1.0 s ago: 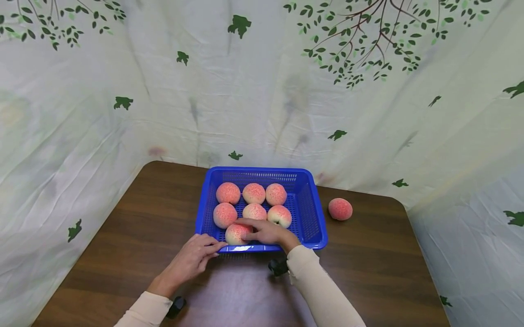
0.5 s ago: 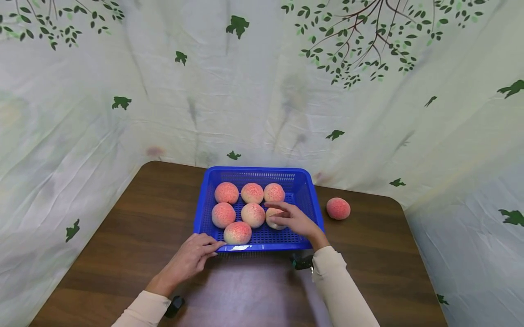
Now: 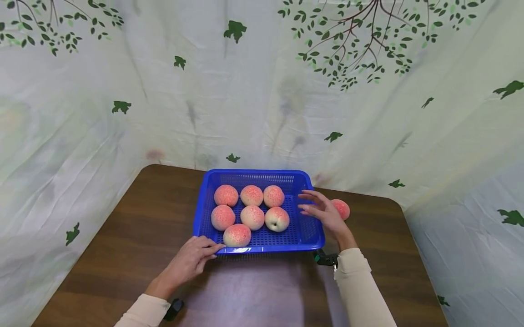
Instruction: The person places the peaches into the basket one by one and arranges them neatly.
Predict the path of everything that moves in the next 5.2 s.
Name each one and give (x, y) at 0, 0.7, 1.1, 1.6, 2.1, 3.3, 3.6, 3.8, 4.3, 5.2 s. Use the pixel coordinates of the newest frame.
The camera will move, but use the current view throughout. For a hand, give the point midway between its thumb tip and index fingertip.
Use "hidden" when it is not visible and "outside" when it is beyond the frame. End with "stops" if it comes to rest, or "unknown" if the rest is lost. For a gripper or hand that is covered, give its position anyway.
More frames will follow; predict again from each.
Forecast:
pink and cream peach: (340, 210) (340, 210) (340, 210) (337, 209) (337, 209) (341, 204) (339, 201) (335, 202) (316, 212) (290, 229)
right hand: (296, 198) (330, 192) (336, 197) (329, 204) (329, 204) (336, 198) (333, 195) (329, 196) (308, 207) (278, 227)

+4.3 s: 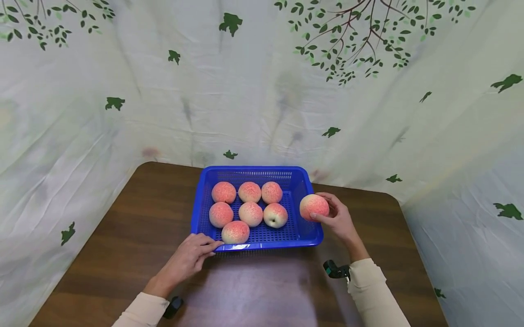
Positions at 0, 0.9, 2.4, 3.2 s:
pink and cream peach: (314, 208) (289, 226) (266, 230) (265, 231)
right hand: (307, 203) (277, 223) (256, 226) (265, 223)

